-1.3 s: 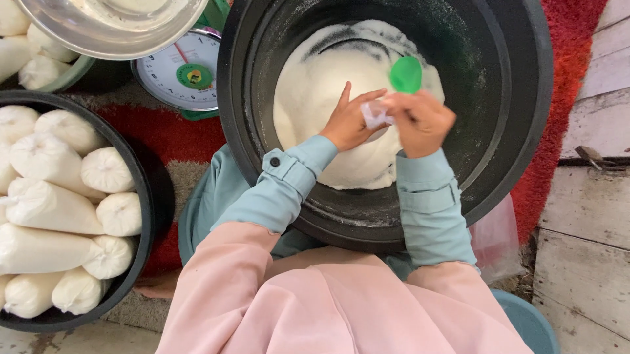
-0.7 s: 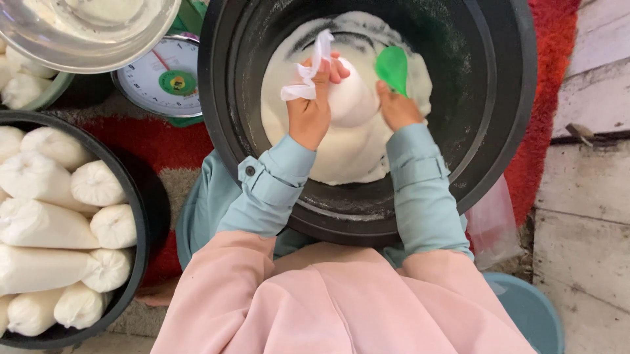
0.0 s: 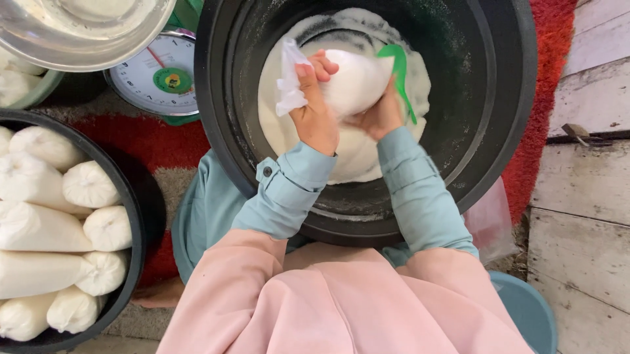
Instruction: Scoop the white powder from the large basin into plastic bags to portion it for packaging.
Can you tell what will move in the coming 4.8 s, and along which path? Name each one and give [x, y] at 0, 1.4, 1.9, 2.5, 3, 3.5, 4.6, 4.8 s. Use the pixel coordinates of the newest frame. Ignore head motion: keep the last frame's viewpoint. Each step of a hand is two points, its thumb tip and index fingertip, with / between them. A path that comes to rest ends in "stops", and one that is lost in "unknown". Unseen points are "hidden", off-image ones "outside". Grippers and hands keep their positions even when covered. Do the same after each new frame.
clear plastic bag: [346, 81] [428, 65] [433, 62] [433, 63] [436, 63] stops
left hand: [300, 68]/[323, 83] [316, 66]/[341, 54] [318, 66]/[349, 61] [327, 72]/[352, 67] [330, 75]/[352, 67] stops
right hand: [399, 73]/[358, 70] [482, 63]/[458, 49] [483, 62]/[461, 46] [484, 64]/[464, 50] [484, 64]/[467, 49] [484, 65]/[468, 48] stops

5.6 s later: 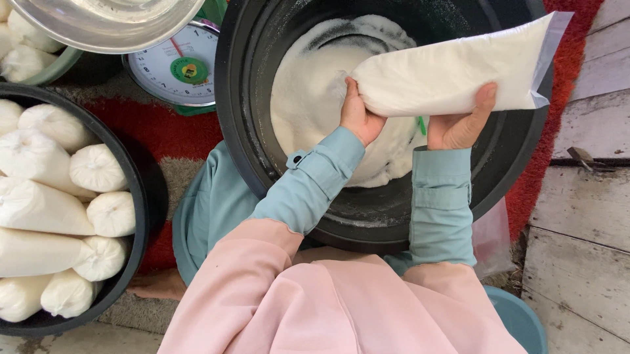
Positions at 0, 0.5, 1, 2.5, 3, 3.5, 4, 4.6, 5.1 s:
clear plastic bag: [456, 74] [456, 74] [455, 73] [450, 75] [465, 85] [462, 88] stops
left hand: [346, 78]/[370, 71] [347, 79]/[370, 72] [347, 80]/[369, 75] [346, 79]/[367, 73] [361, 106]/[381, 97] [362, 117]/[379, 106] [357, 103]/[377, 94] [355, 94]/[381, 84] [356, 96]/[380, 86]
right hand: [500, 76]/[492, 59] [500, 79]/[491, 59] [499, 78]/[495, 57] [503, 73]/[500, 53] [512, 91]/[517, 57] [508, 91]/[513, 54] [495, 96]/[521, 69] [505, 99]/[522, 71] [504, 99]/[521, 71]

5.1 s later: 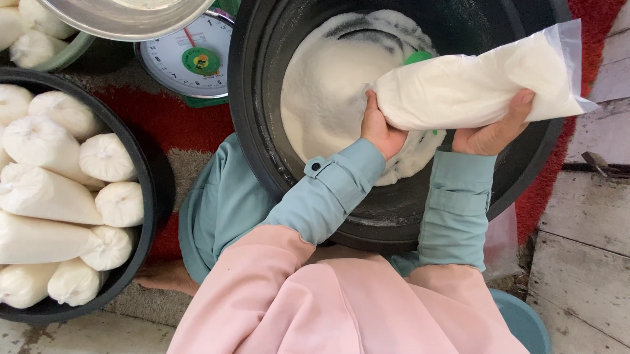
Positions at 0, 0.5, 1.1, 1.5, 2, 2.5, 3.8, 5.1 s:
clear plastic bag: [478, 87] [479, 89] [480, 90] [481, 90] [464, 83] [461, 83] [473, 100] [481, 133]
left hand: [367, 91]/[392, 82] [367, 93]/[391, 83] [368, 92]/[390, 83] [368, 92]/[391, 85] [365, 75]/[387, 69] [360, 70]/[388, 65] [371, 96]/[392, 90] [380, 124]/[402, 119]
right hand: [524, 98]/[543, 68] [526, 100]/[544, 68] [525, 100]/[548, 74] [527, 101]/[548, 71] [504, 92]/[525, 67] [508, 79]/[520, 61] [526, 100]/[541, 85] [536, 142]/[546, 123]

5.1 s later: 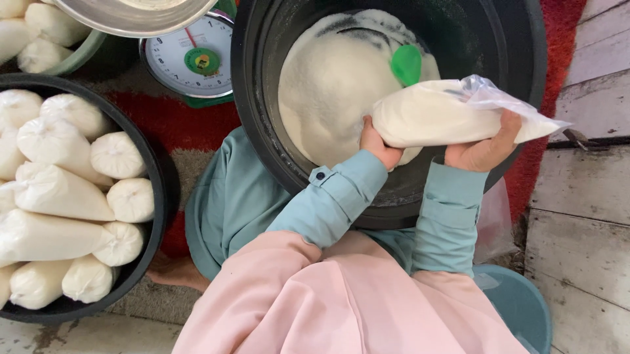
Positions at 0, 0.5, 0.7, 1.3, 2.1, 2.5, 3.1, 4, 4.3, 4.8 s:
clear plastic bag: [460, 113] [464, 99] [462, 94] [455, 73] [466, 88] [452, 73] [464, 76] [461, 70] stops
left hand: [366, 114]/[387, 108] [368, 100]/[393, 92] [366, 94]/[391, 86] [363, 69]/[384, 65] [374, 84]/[397, 80] [360, 73]/[383, 69] [367, 79]/[390, 75] [364, 79]/[387, 76] stops
right hand: [507, 113]/[516, 98] [509, 100]/[528, 88] [513, 95]/[524, 84] [512, 74]/[518, 69] [524, 88]/[531, 81] [506, 69]/[514, 67] [520, 69]/[529, 66] [530, 45]/[534, 70] [539, 27]/[534, 33] [538, 21]/[532, 27]

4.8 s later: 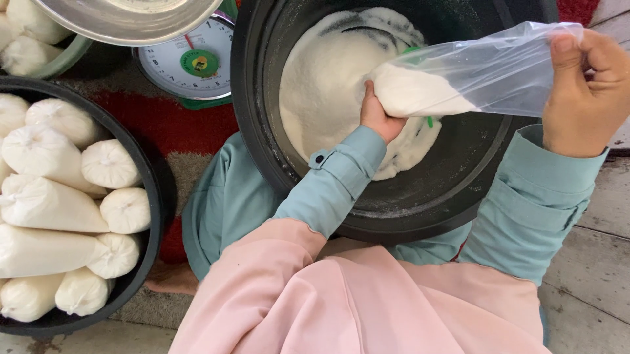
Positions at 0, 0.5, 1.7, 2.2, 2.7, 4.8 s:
clear plastic bag: [471, 76] [465, 74] [468, 64] [463, 57] [469, 41] [471, 68]
left hand: [368, 79]/[389, 77] [365, 80]/[390, 77] [360, 80]/[387, 74] [356, 76]/[385, 71] [359, 76]/[388, 77] [355, 56]/[349, 67]
right hand: [563, 31]/[554, 36] [553, 30]/[544, 36] [557, 16]/[547, 38] outside/[586, 61] outside/[607, 31] [592, 31]/[589, 42]

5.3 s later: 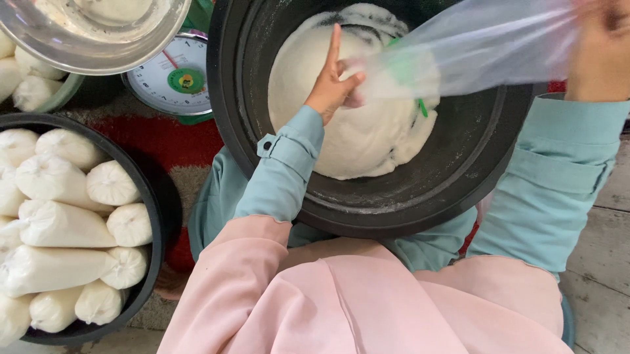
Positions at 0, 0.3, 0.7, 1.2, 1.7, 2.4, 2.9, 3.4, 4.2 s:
clear plastic bag: [463, 49] [477, 53] [461, 41] [455, 32] [466, 36] stops
left hand: [364, 72]/[335, 27] [366, 62]/[358, 31] [328, 40]/[347, 34] [331, 43]/[332, 27] [345, 45]/[336, 12] [328, 39]/[328, 27] [353, 70]/[344, 18] [333, 46]/[333, 30] [327, 29]/[342, 20]
right hand: outside/[591, 15] [585, 10]/outside [575, 24]/outside outside/[556, 23] outside/[572, 20] [577, 0]/[567, 19] outside/[576, 27] outside/[586, 23] outside/[583, 27]

